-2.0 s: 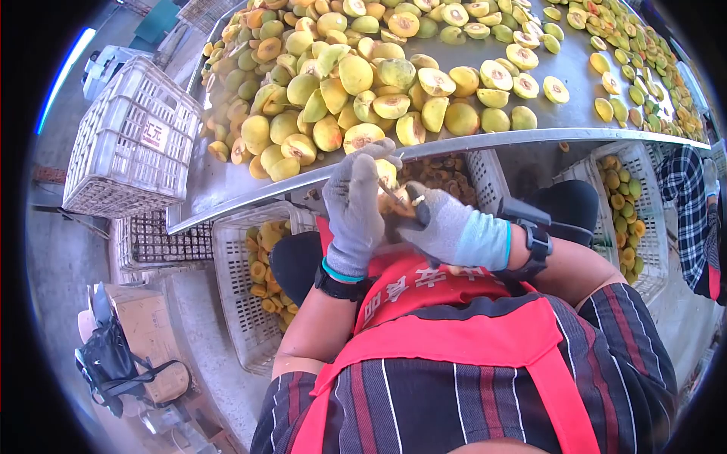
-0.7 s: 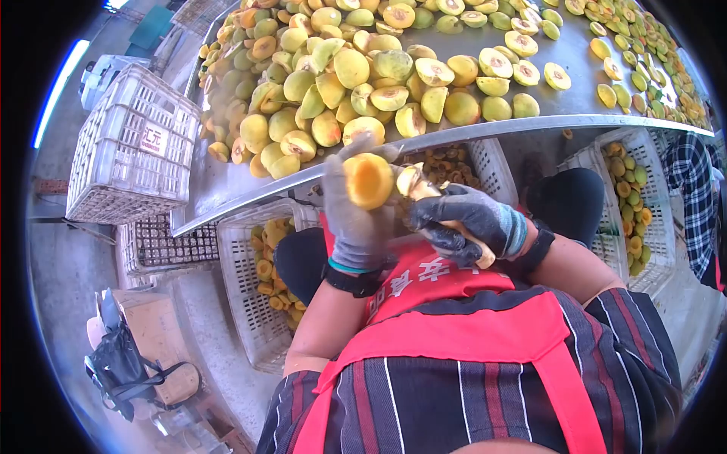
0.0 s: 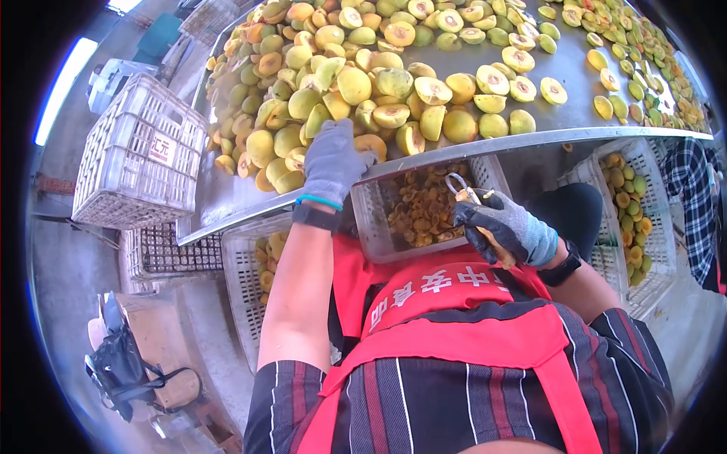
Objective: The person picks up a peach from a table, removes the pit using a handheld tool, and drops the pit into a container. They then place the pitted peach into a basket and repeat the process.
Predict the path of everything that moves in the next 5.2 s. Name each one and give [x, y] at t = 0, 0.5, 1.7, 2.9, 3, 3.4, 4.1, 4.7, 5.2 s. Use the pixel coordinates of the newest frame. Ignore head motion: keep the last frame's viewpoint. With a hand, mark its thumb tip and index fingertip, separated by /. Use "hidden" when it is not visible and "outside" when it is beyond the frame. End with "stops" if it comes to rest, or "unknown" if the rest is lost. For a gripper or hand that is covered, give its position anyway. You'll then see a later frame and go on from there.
pitting tool with wooden handle: [479, 220] [469, 208] [438, 244] [460, 226] [452, 228] [425, 211] [413, 212] [429, 257] [398, 262]
yellow peach half: [369, 148] [369, 138] [397, 205] hidden hidden hidden hidden hidden hidden
yellow peach half: [290, 182] [290, 182] [290, 182] [290, 182] [290, 179] [378, 189] [366, 199] [362, 210] [330, 221]
left hand: [367, 151]/[347, 134] [372, 146]/[360, 128] [409, 196]/[419, 190] [270, 188]/[261, 186] [290, 175]/[280, 174] [379, 208]/[362, 179] [325, 186]/[353, 158] [358, 199]/[366, 191] [327, 213]/[334, 200]
right hand: [460, 210]/[463, 228] [442, 194]/[442, 199] [404, 252]/[420, 255] [442, 209]/[449, 234] [433, 214]/[442, 235] [400, 190]/[398, 201] [395, 226]/[402, 212] [403, 242]/[397, 231] [372, 224]/[375, 248]

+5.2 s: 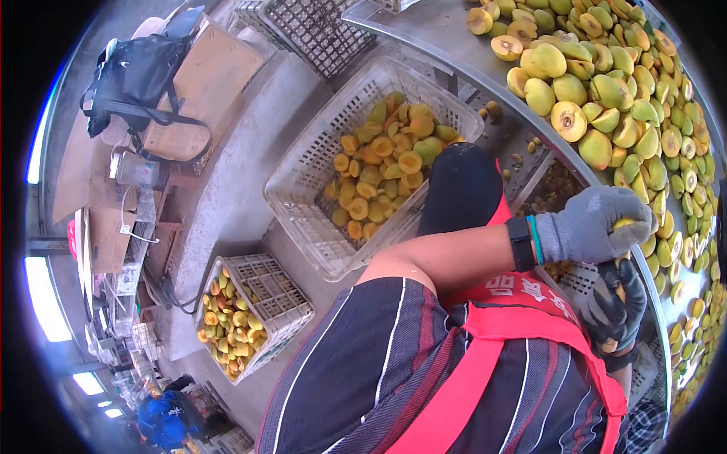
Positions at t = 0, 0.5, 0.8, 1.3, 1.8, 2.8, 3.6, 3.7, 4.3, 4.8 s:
pitting tool with wooden handle: [616, 304] [621, 293] [614, 297] [619, 298] [641, 269] [608, 272] [618, 305] [625, 305] [612, 314] [622, 310]
yellow peach half: [625, 229] [617, 226] [617, 214] hidden hidden hidden hidden hidden hidden hidden
yellow peach half: [568, 119] [568, 119] [568, 119] [568, 119] [613, 178] [616, 237] [613, 242] [615, 240] hidden hidden
yellow peach half: [541, 96] [541, 96] [541, 96] [541, 96] [541, 96] [541, 96] [541, 96] [541, 96] [541, 96] [571, 101]
left hand: [642, 234]/[642, 226] [626, 219]/[631, 205] [601, 165]/[617, 189] [577, 130]/[585, 98] [629, 195]/[627, 164] [637, 222]/[637, 226] [635, 222]/[638, 232] [633, 213]/[641, 225] [525, 99]/[508, 70] [592, 121]/[585, 109]
right hand: [627, 262]/[615, 278] [636, 269]/[621, 281] [622, 277]/[609, 288] [618, 282]/[610, 284] [638, 267]/[635, 245] [597, 270]/[610, 254] [618, 282]/[603, 302] [628, 282]/[614, 300] [627, 291]/[599, 312] [626, 292]/[607, 301]

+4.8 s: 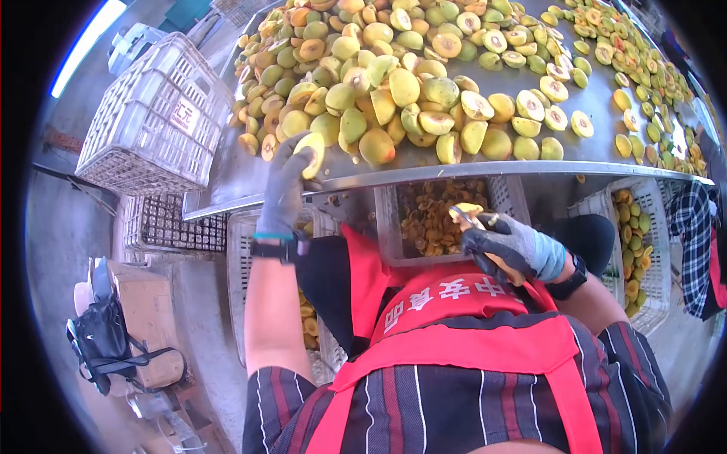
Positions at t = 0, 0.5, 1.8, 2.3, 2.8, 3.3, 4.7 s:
pitting tool with wooden handle: [486, 244] [443, 206] [454, 244] [468, 251] [455, 251] [473, 244] [472, 228]
yellow peach half: [309, 154] [402, 200] [426, 208] [429, 206] [437, 201] [441, 194] hidden
yellow peach half: [293, 166] [293, 166] [293, 166] [293, 166] [293, 166] [293, 166] [383, 185]
left hand: [321, 156]/[323, 145] [376, 189]/[406, 171] [408, 193]/[430, 181] [404, 192]/[429, 169] [432, 173]/[437, 172] [420, 169]/[432, 159] [400, 201]/[373, 149]
right hand: [465, 233]/[467, 253] [429, 223]/[435, 213] [422, 246]/[431, 260] [441, 241]/[447, 263] [426, 243]/[436, 262] [450, 218]/[450, 244] [453, 218]/[455, 233]

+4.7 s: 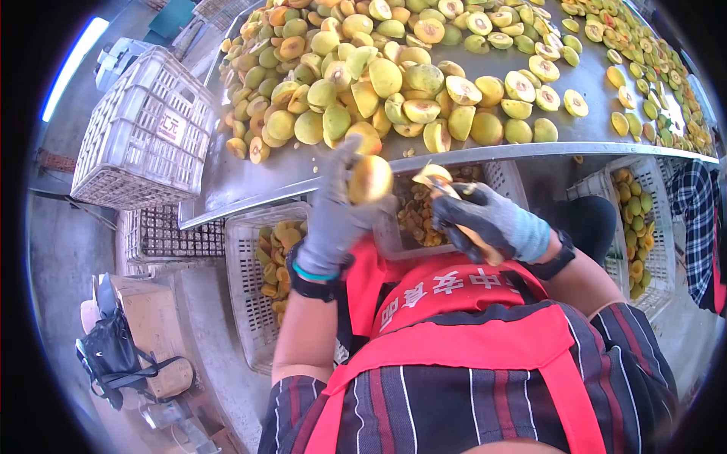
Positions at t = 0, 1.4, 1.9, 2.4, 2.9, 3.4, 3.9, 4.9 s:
pitting tool with wooden handle: [461, 220] [460, 243] [476, 233] [498, 205] [491, 207] [447, 177] [447, 212] [499, 228]
yellow peach half: [370, 179] [424, 190] [430, 168] [299, 231] hidden hidden hidden hidden
yellow peach half: [363, 137] [363, 137] [363, 137] [363, 137] [353, 127] [416, 169] [430, 192] [405, 190]
left hand: [386, 195]/[354, 144] [406, 166]/[428, 159] [401, 146]/[429, 139] [303, 202]/[301, 195] [376, 135]/[350, 113] [374, 153]/[403, 128] [419, 160]/[436, 159] [362, 167]/[399, 146]
right hand: [439, 211]/[444, 226] [428, 226]/[434, 255] [453, 213]/[462, 242] [476, 206]/[478, 211] [470, 206]/[472, 212] [433, 194]/[443, 187] [435, 235]/[437, 226] [481, 208]/[483, 237]

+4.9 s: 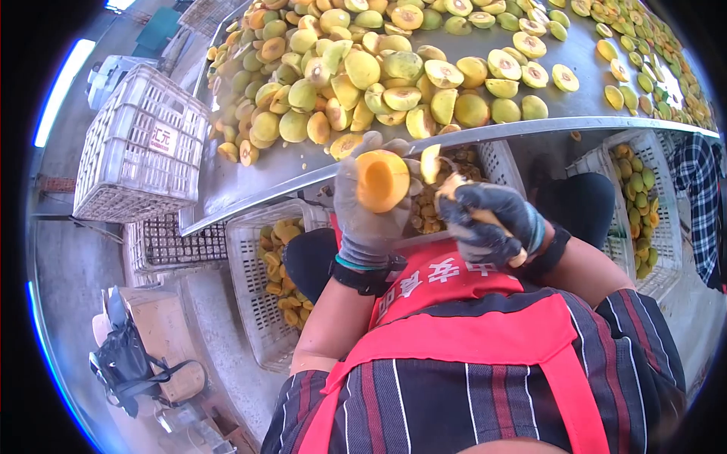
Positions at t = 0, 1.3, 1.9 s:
pitting tool with wooden handle: [479, 212] [428, 173] [437, 213]
yellow peach half: [346, 145] [389, 171] [408, 189]
left hand: [336, 161]/[373, 137] [350, 155]/[389, 131] [398, 162]/[420, 163]
right hand: [459, 192]/[463, 223] [413, 189]/[416, 166] [412, 231]/[418, 220]

